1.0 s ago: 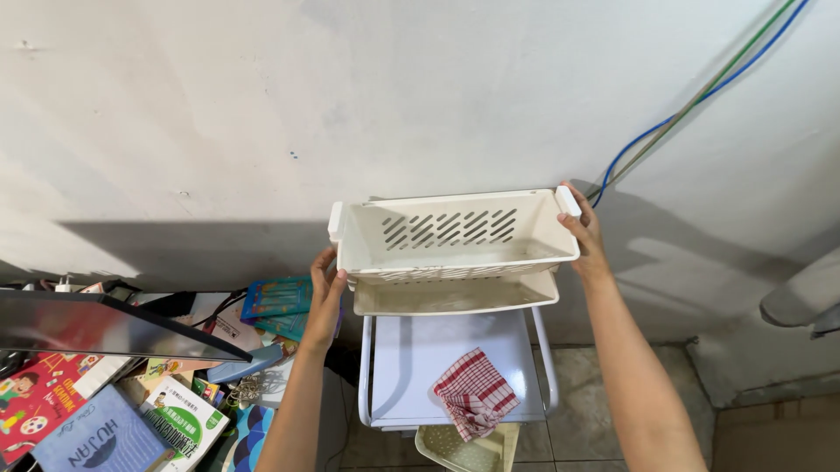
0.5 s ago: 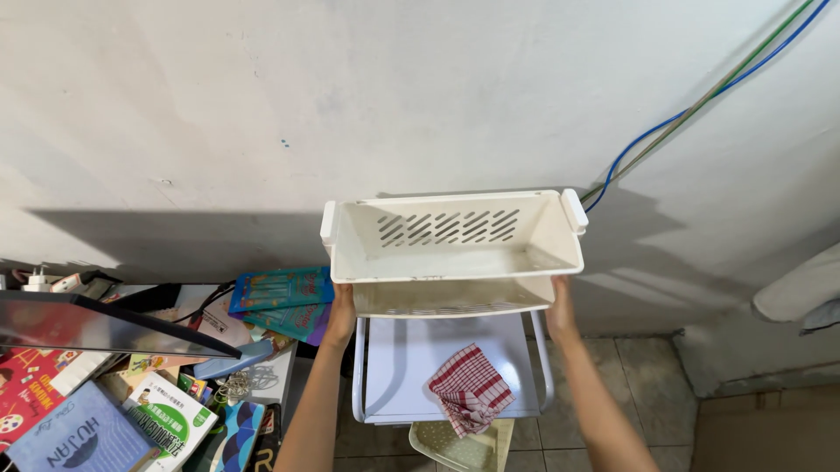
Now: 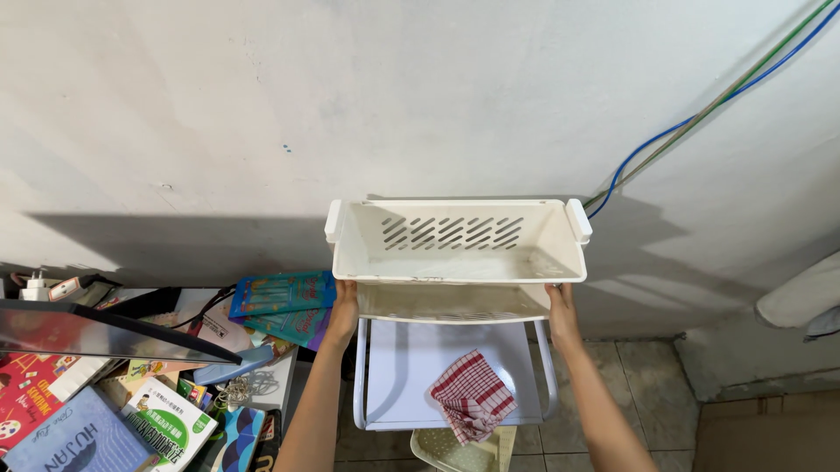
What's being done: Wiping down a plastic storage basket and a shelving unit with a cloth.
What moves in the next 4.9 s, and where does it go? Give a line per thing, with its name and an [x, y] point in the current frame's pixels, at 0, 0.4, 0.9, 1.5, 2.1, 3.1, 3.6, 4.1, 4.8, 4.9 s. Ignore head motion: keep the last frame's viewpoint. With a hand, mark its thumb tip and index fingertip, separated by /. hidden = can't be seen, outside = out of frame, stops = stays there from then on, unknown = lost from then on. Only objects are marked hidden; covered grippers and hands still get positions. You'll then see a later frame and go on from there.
left hand: [350, 273]/[347, 261] [350, 273]/[346, 262] [351, 274]/[347, 262] [350, 269]/[349, 259] [352, 267]/[354, 259] [389, 308]/[370, 289] [384, 306]/[366, 290] [361, 305]/[365, 289] stops
right hand: [550, 282]/[556, 264] [549, 281]/[557, 261] [551, 275]/[563, 256] [549, 279]/[558, 264] [551, 276]/[547, 266] [521, 307]/[536, 289] [531, 306]/[541, 292] [558, 309]/[542, 298] [548, 302]/[536, 293] [547, 300]/[535, 290]

